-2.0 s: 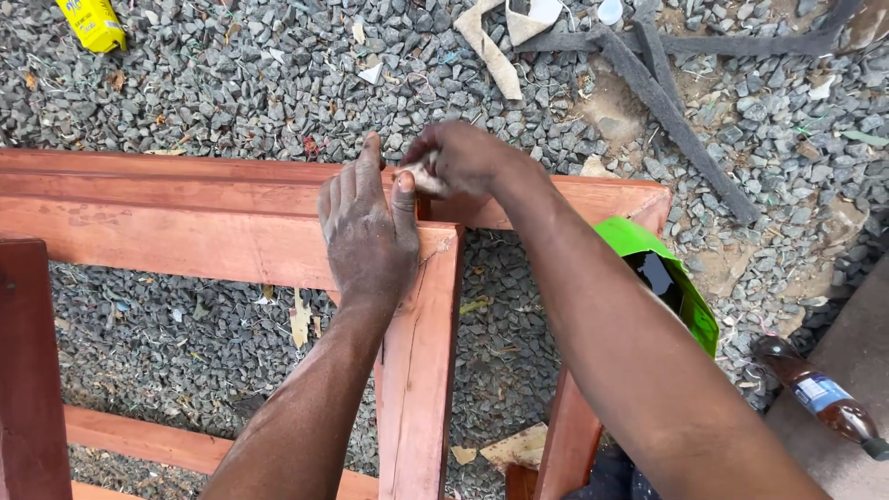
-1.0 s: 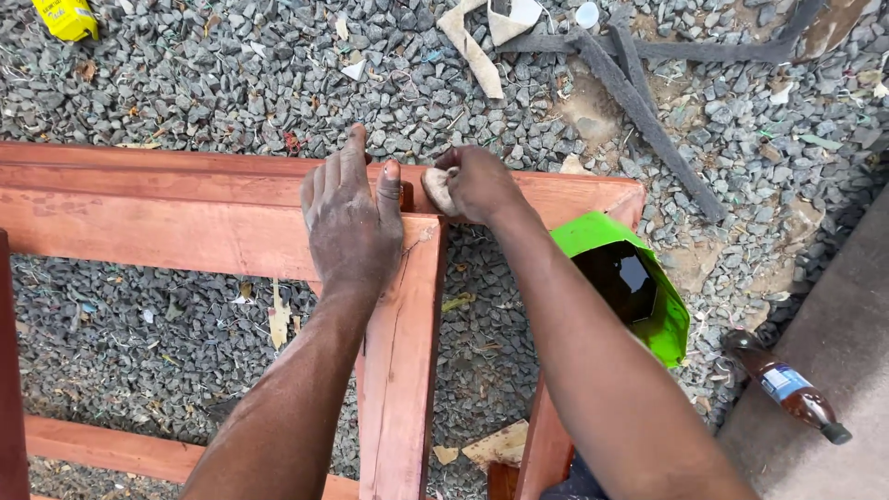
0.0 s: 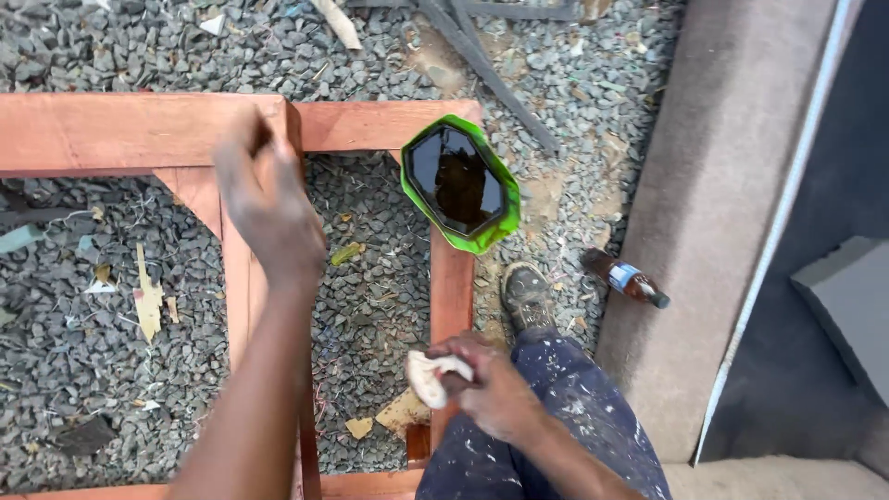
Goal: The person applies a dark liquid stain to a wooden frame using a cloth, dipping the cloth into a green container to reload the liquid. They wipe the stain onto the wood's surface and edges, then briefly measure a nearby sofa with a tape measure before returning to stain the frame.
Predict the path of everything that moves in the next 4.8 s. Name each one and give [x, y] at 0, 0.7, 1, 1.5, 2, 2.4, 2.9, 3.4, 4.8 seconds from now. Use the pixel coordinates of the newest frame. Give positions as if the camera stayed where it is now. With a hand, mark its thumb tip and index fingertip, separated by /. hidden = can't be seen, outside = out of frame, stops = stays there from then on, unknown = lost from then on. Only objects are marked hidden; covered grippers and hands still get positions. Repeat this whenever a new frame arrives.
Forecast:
white cloth staining pad: [432, 375] [618, 425] outside outside [689, 474] [708, 482] [710, 480] [706, 476] [714, 477]
tape measure blade: [778, 215] [778, 215] [778, 215] [778, 215] [707, 296] [695, 307] [694, 316] [695, 321] [694, 340]
left hand: [274, 142]/[250, 112] [588, 485]/outside outside outside outside/[683, 485] outside/[677, 476] outside/[688, 479] outside/[698, 482] outside/[715, 490]
right hand: [440, 378]/[426, 356] [623, 448]/[643, 428] outside outside [716, 474]/[706, 456] [708, 460]/[711, 453] [726, 460]/[718, 461] [728, 463]/[721, 456] [720, 473]/[715, 466]

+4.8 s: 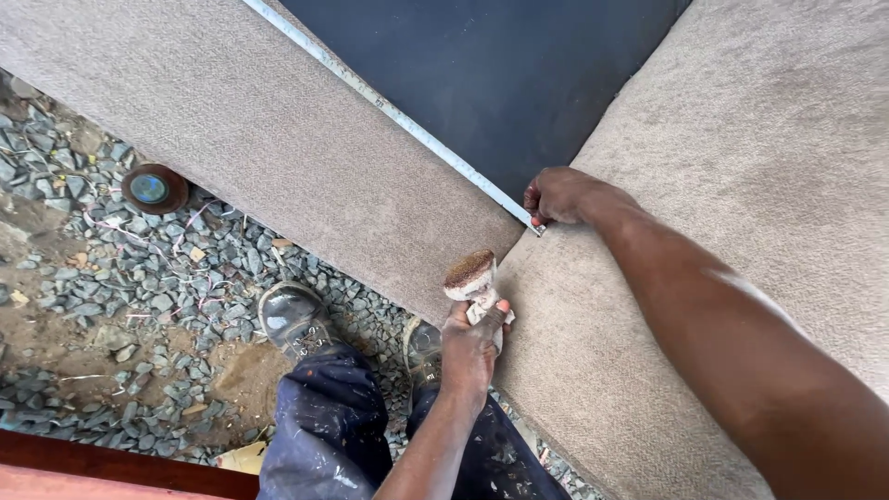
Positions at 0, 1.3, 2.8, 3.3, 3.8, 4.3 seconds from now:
white cloth staining pad: [474, 282] [544, 260] [538, 275] stops
tape measure blade: [394, 115] [425, 99] [435, 99] [440, 103] [438, 100] [451, 110]
left hand: [513, 296]/[495, 290] [543, 258]/[573, 254] [537, 272]/[571, 266] [558, 275]/[580, 267] stops
right hand: [538, 226]/[532, 222] [589, 241]/[584, 234] stops

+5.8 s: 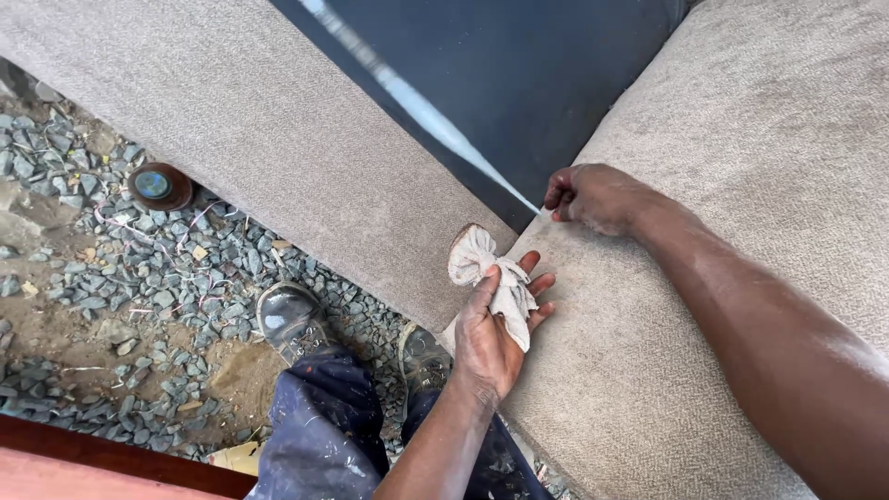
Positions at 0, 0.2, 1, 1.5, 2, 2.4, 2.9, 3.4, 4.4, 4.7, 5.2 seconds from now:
white cloth staining pad: [488, 274] [454, 277] outside outside outside outside outside outside outside outside outside
tape measure blade: [420, 108] [387, 112] [387, 112] hidden hidden hidden hidden hidden hidden hidden hidden
left hand: [495, 269]/[520, 261] [466, 276]/[490, 275] outside outside outside outside outside outside outside outside outside
right hand: [555, 221]/[550, 213] [527, 218]/[530, 217] outside/[73, 476] outside outside outside outside outside outside outside outside

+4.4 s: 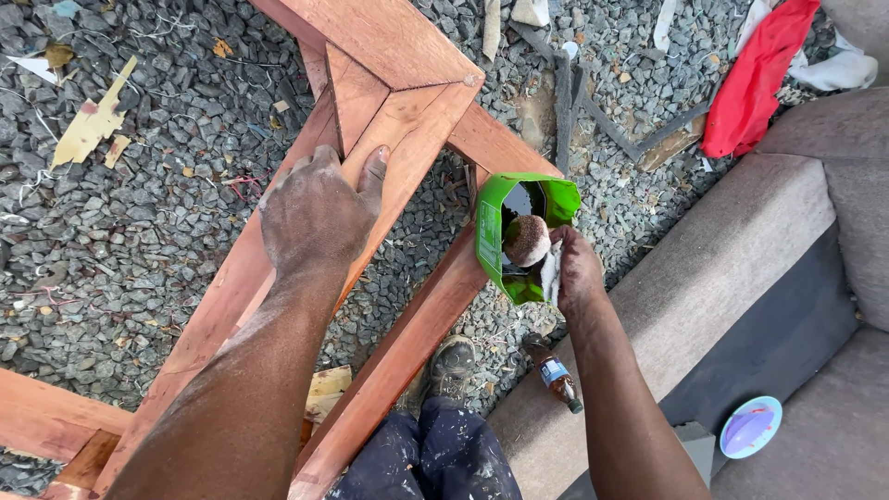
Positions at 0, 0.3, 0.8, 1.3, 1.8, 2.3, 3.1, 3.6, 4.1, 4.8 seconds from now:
white cloth staining pad: [531, 244] [525, 259] [529, 258] [530, 258] [520, 259] [531, 263] [544, 278] [426, 332] [377, 305] [384, 289]
left hand: [381, 152]/[335, 175] [385, 152]/[334, 175] [382, 150]/[335, 176] [382, 150]/[335, 176] [379, 149]/[333, 174] [381, 150]/[335, 177] [373, 146]/[337, 174] [374, 161]/[350, 175] [351, 241]/[312, 269] [336, 239]/[298, 253]
right hand: [543, 240]/[539, 237] [537, 247]/[535, 247] [539, 247]/[539, 247] [539, 243]/[538, 246] [530, 247]/[527, 250] [541, 246]/[534, 249] [560, 270]/[542, 269] [436, 338]/[430, 327] [378, 317]/[386, 284] [389, 289]/[387, 276]

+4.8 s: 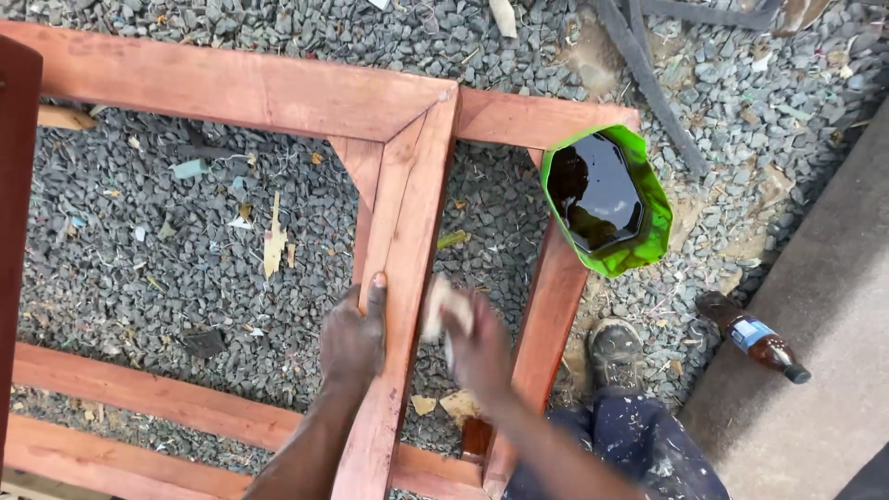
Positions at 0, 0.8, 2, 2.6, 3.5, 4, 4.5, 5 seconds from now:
white cloth staining pad: [442, 308] [429, 353] [616, 250] [593, 207] [592, 228] [614, 259] [595, 425] [565, 460]
green plastic container: [606, 200] [606, 200] [606, 200] [606, 200] [602, 194] [598, 222] [554, 368] [539, 399]
left hand: [379, 283]/[375, 299] [377, 281]/[370, 297] outside/[572, 492] [577, 396]/[572, 374] [596, 277]/[599, 273] [587, 297]/[599, 305] [532, 436]/[534, 429] [514, 461]/[524, 454]
right hand: [443, 308]/[445, 296] [432, 346]/[437, 342] [611, 260]/[622, 230] [601, 210]/[594, 183] [595, 214]/[597, 212] [607, 238]/[609, 237] [597, 399]/[589, 412] [571, 440]/[556, 447]

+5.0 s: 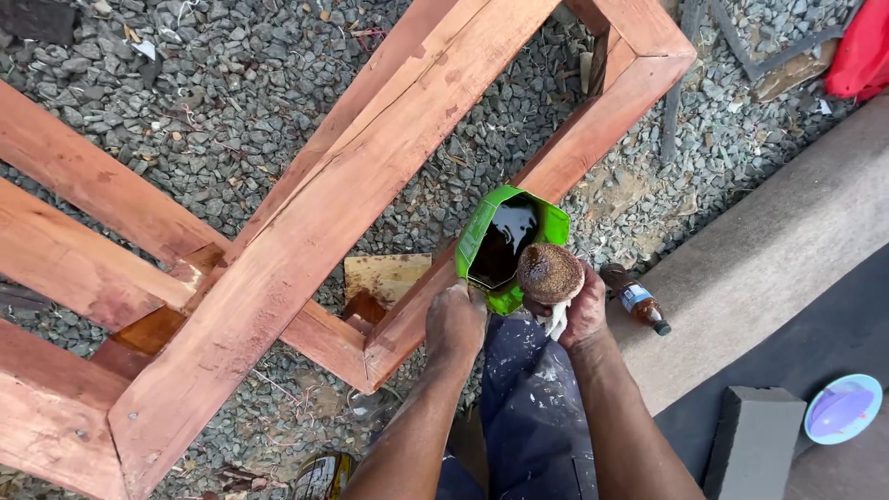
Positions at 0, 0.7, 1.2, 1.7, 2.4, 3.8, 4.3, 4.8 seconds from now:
white cloth staining pad: [550, 279] [294, 362] [480, 113] [252, 398] [325, 293] outside [241, 451] [221, 429]
left hand: [470, 287]/[470, 293] [258, 167]/[249, 157] [277, 153]/[276, 188] [288, 162]/[284, 198] [280, 156]/[277, 185] outside outside outside
right hand: [569, 259]/[547, 264] [309, 358]/[314, 332] [496, 103]/[497, 102] [273, 375]/[265, 384] [336, 282]/[332, 282] [204, 487]/outside [230, 464]/[252, 429] [220, 444]/[238, 432]

